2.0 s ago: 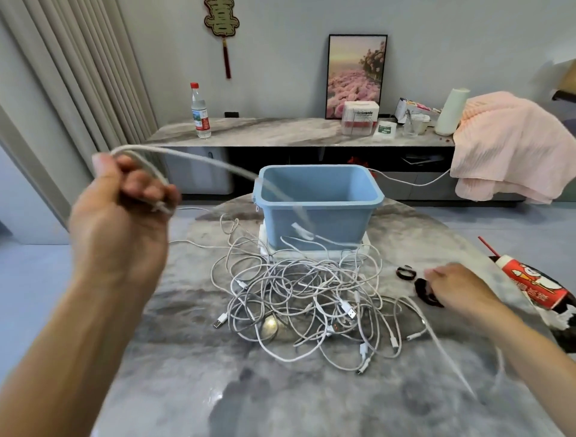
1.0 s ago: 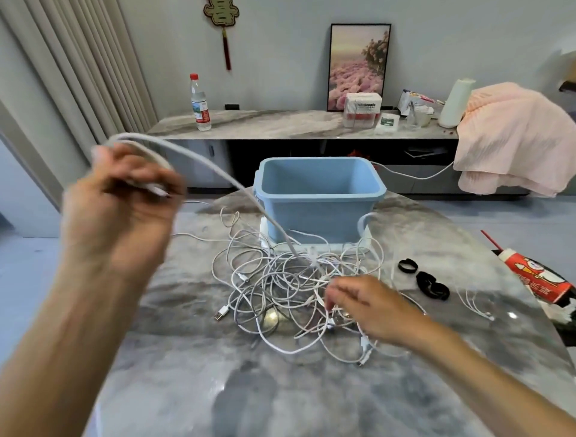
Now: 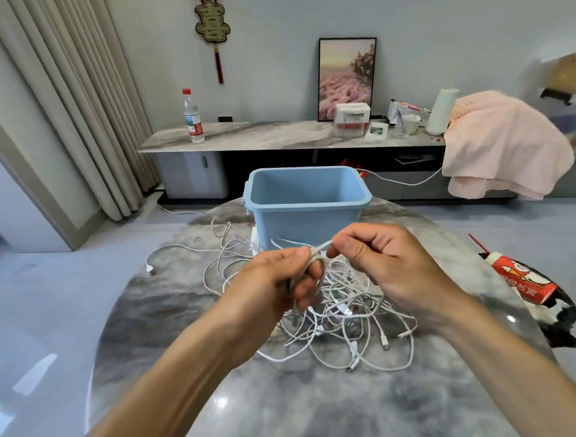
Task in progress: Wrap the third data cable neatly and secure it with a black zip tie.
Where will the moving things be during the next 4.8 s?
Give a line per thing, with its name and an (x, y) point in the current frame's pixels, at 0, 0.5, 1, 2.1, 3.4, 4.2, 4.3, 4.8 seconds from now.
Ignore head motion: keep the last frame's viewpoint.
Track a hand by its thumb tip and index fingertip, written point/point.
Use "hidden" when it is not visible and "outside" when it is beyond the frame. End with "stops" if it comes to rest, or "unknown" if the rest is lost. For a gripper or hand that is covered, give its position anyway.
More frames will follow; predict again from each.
white data cable: (315, 255) (282, 250) (329, 262) (263, 227) (325, 260) (239, 219) (242, 225) (317, 254)
left hand: (307, 248)/(317, 272) (275, 233)/(294, 227) (319, 254)/(321, 290) (266, 212)/(277, 210) (316, 262)/(314, 290) (220, 205)/(239, 196) (234, 211)/(253, 202) (306, 252)/(315, 279)
right hand: (336, 233)/(330, 254) (290, 283)/(278, 286) (320, 271)/(346, 270) (280, 293)/(289, 323) (329, 271)/(347, 276) (303, 273)/(305, 289) (279, 304)/(280, 311) (337, 250)/(369, 262)

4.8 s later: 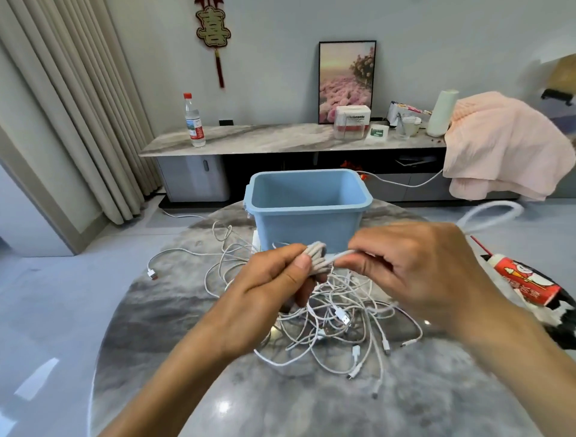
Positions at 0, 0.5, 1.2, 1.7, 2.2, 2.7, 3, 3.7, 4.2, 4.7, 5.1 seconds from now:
white data cable: (318, 259) (279, 250) (306, 246) (313, 263) (284, 242) (258, 232) (310, 253) (306, 260) (292, 246) (294, 260) (263, 243)
left hand: (307, 257)/(317, 284) (265, 228)/(277, 232) (316, 263)/(310, 271) (324, 279)/(309, 289) (259, 229)/(289, 233) (263, 226)/(278, 221) (311, 257)/(318, 273) (293, 244)/(317, 264) (294, 249)/(302, 274) (274, 230)/(303, 250) (251, 229)/(272, 224)
right hand: (338, 255)/(370, 267) (305, 276)/(314, 304) (306, 291)/(331, 308) (333, 260)/(373, 268) (326, 261)/(327, 285) (277, 320)/(279, 325) (324, 258)/(338, 266) (328, 240)/(325, 267) (281, 283)/(304, 284) (329, 247)/(323, 257) (282, 292)/(286, 290)

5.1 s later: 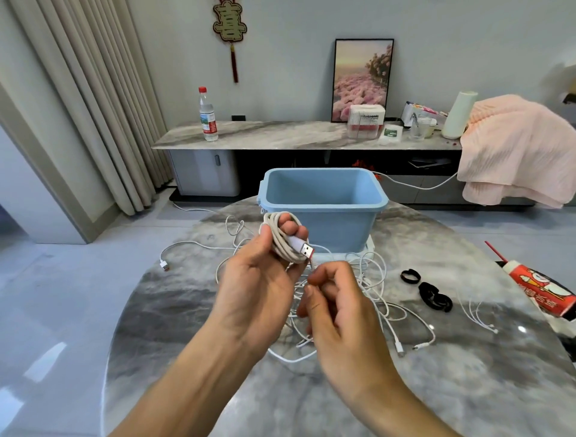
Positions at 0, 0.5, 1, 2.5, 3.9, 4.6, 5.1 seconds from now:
white data cable: (284, 239) (307, 253) (333, 288) (343, 288) (323, 287) (317, 279) (331, 287)
black cable tie strap: (410, 277) (410, 277) (410, 277) hidden (411, 276) (377, 230) (360, 259)
left hand: (273, 225)/(293, 220) (314, 253)/(330, 250) (330, 275)/(346, 298) (333, 266)/(343, 257) (319, 272)/(332, 265) (313, 265)/(325, 257) (324, 270)/(339, 265)
right hand: (303, 288)/(307, 287) (311, 286)/(320, 287) (301, 299)/(299, 261) (341, 265)/(351, 268) (417, 271)/(416, 273) (375, 231)/(374, 222) (363, 265)/(357, 250)

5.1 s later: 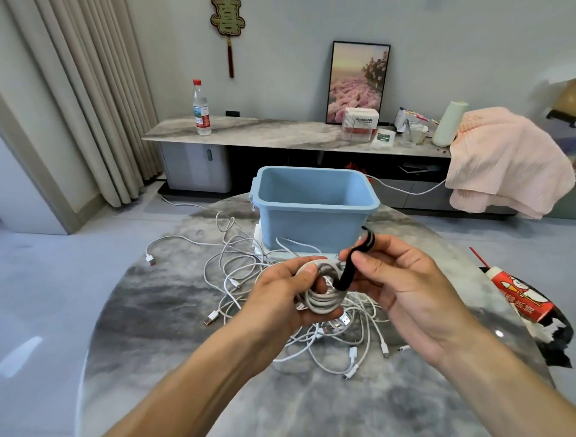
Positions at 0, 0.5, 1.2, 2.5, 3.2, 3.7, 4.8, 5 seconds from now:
white data cable: (321, 287) (328, 289) (326, 294) (327, 297) (327, 295) (324, 292) (332, 297) (332, 298)
black cable tie strap: (353, 259) (349, 263) (335, 289) (339, 291) (340, 286) (342, 281) (350, 274) (350, 273)
left hand: (316, 269)/(330, 265) (322, 272)/(339, 268) (326, 275)/(342, 270) (328, 279)/(341, 272) (327, 282)/(333, 262) (328, 281)/(330, 255) (331, 281)/(351, 269) (331, 282)/(348, 266)
right hand: (355, 265)/(350, 250) (350, 272)/(350, 258) (337, 294)/(338, 291) (348, 296)/(350, 301) (345, 295)/(350, 300) (337, 294)/(347, 299) (349, 280)/(347, 271) (349, 278)/(348, 269)

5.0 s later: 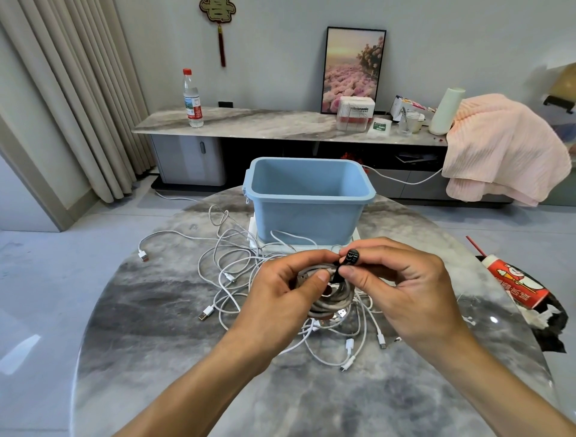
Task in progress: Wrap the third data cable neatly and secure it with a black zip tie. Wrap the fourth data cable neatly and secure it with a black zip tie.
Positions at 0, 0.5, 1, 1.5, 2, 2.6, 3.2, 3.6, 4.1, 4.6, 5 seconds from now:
white data cable: (326, 291) (326, 290) (328, 290) (334, 294) (342, 290) (335, 283) (327, 288) (330, 244) (299, 190) hidden hidden
black cable tie strap: (344, 265) (347, 261) (347, 265) (350, 268) (352, 284) (346, 275) (326, 269) (341, 229) hidden hidden hidden
thin white data cable: hidden hidden hidden hidden hidden hidden hidden hidden hidden (313, 308) (325, 280)
left hand: (325, 275)/(342, 258) (330, 276)/(336, 266) (332, 282)/(340, 267) (336, 284)/(331, 282) (338, 288)/(338, 285) (333, 269)/(334, 259) (313, 258)/(319, 260) (294, 246)/(298, 242) (268, 244)/(274, 239) (298, 337)/(290, 320) (312, 271)/(306, 277)
right hand: (343, 271)/(342, 261) (342, 263)/(347, 263) (347, 267)/(343, 264) (348, 268)/(346, 264) (348, 264)/(339, 268) (352, 263)/(334, 260) (338, 266)/(331, 255) (346, 216)/(334, 219) (341, 283)/(338, 288) (337, 315)/(340, 310) (342, 324)/(342, 318)

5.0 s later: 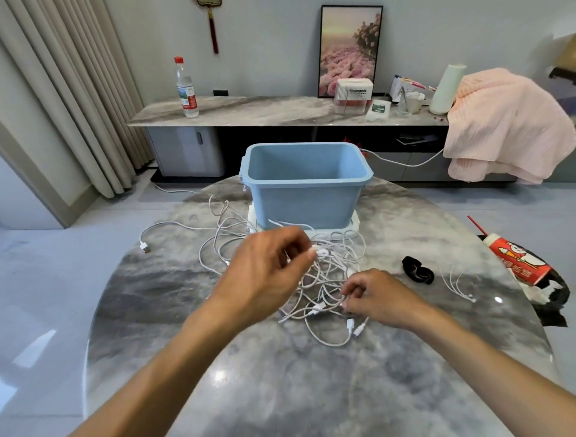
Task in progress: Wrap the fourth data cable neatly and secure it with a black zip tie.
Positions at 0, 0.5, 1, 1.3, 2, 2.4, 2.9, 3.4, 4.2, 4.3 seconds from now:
thin white data cable: (322, 261) (305, 214) (308, 207) (306, 222) (329, 213) (333, 224) (320, 243) (310, 208) (325, 232) (313, 213)
left hand: (307, 252)/(302, 258) (269, 197)/(277, 201) (188, 166)/(197, 176) (109, 161)/(118, 171) (219, 193)/(225, 194) (346, 283)/(348, 295) (327, 241)/(327, 267) (289, 210)/(296, 207) (313, 233)/(329, 249) (302, 221)/(316, 228)
right hand: (342, 305)/(342, 299) (336, 265)/(347, 245) (383, 231)/(378, 251) (434, 246)/(427, 257) (392, 282)/(396, 300) (325, 226)/(303, 252) (320, 253)/(313, 256) (322, 228)/(320, 244) (332, 218)/(341, 237) (335, 208)/(332, 237)

